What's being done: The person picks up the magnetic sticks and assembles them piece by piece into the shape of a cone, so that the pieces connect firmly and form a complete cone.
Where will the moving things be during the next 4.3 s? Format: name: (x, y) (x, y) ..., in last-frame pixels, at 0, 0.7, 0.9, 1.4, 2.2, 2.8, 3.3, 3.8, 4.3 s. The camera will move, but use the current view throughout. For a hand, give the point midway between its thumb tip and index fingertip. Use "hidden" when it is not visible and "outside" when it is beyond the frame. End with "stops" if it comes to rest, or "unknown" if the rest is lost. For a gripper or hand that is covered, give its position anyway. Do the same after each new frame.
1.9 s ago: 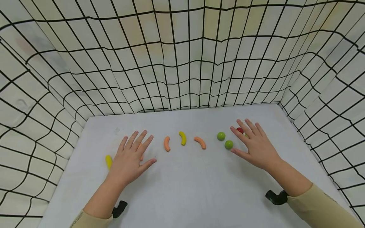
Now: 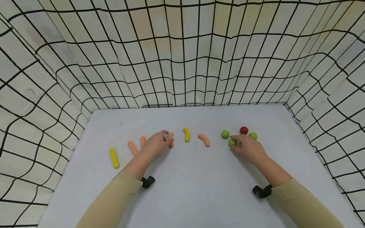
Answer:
curved orange magnetic stick: (171, 139) (172, 139) (172, 139) (172, 139) (173, 143) (170, 150) (168, 155) (176, 156) (182, 158)
green magnetic ball: (232, 143) (233, 143) (233, 143) (236, 144) (234, 143) (217, 145) (202, 146) (192, 150) (192, 152)
left hand: (164, 135) (165, 136) (165, 136) (164, 136) (167, 139) (166, 148) (164, 153) (172, 154) (178, 155)
right hand: (224, 143) (223, 143) (224, 143) (227, 143) (226, 143) (210, 146) (194, 146) (185, 151) (185, 153)

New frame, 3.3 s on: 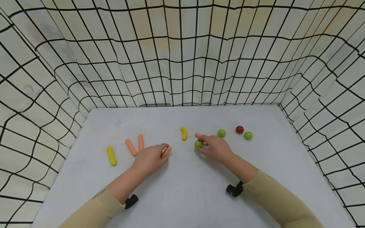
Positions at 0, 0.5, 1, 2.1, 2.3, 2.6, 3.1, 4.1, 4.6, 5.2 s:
curved orange magnetic stick: (165, 153) (174, 154) (179, 156) (176, 157) stops
green magnetic ball: (198, 144) (189, 147) (191, 149) (188, 150) stops
left hand: (161, 151) (169, 152) (175, 153) (171, 156) stops
right hand: (191, 145) (183, 149) (182, 151) (178, 152) (177, 152) (177, 151) (183, 143) (193, 137) (193, 136) (191, 140)

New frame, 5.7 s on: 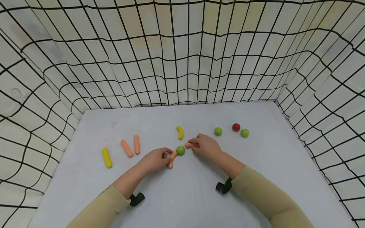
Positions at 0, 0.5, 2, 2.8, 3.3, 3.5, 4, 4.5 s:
curved orange magnetic stick: (172, 159) (172, 159) (172, 161) (172, 168) (173, 170) stops
curved orange magnetic stick: (190, 145) (190, 146) (191, 147) (185, 146) stops
left hand: (166, 155) (166, 155) (167, 156) (165, 162) (165, 160) (165, 155) (173, 147) (176, 147)
right hand: (183, 144) (182, 146) (185, 146) (178, 145) (177, 146) (178, 145) (193, 137) (211, 130)

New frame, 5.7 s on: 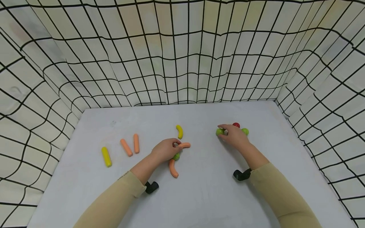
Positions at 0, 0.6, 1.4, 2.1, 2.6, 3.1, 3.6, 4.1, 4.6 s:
curved orange magnetic stick: (184, 146) (183, 145) (183, 145) (184, 144) (184, 144) (184, 144) (184, 144) (180, 147) (174, 150)
green magnetic ball: (220, 132) (219, 134) (202, 142) (194, 144) (193, 144) (194, 144) (194, 144) (189, 144) (182, 145)
left hand: (175, 146) (175, 146) (175, 145) (175, 145) (175, 145) (176, 145) (176, 145) (171, 147) (167, 150)
right hand: (211, 131) (211, 134) (194, 142) (187, 144) (186, 144) (188, 144) (188, 143) (183, 143) (178, 143)

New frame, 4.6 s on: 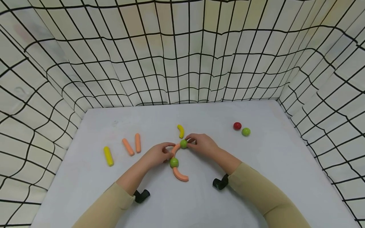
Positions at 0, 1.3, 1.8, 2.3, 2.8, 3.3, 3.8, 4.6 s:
curved orange magnetic stick: (175, 149) (169, 155) stops
green magnetic ball: (184, 144) (177, 146) stops
curved yellow magnetic stick: (182, 131) (182, 131) (182, 131) (181, 130) (182, 130) (183, 132) (187, 139) (187, 141)
right hand: (179, 143) (175, 141) (177, 132) (175, 130) (176, 130) (176, 132) (181, 139) (180, 141)

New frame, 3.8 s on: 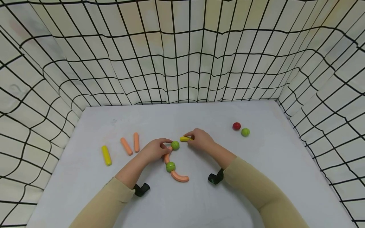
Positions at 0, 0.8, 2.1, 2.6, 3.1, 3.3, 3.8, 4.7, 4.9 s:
left hand: (165, 146) (166, 146) (170, 144) (170, 143) (169, 146) (168, 146) (168, 148) (170, 141) (171, 139)
right hand: (180, 139) (179, 141) (183, 143) (183, 142) (181, 140) (180, 140) (179, 139) (192, 133) (203, 131)

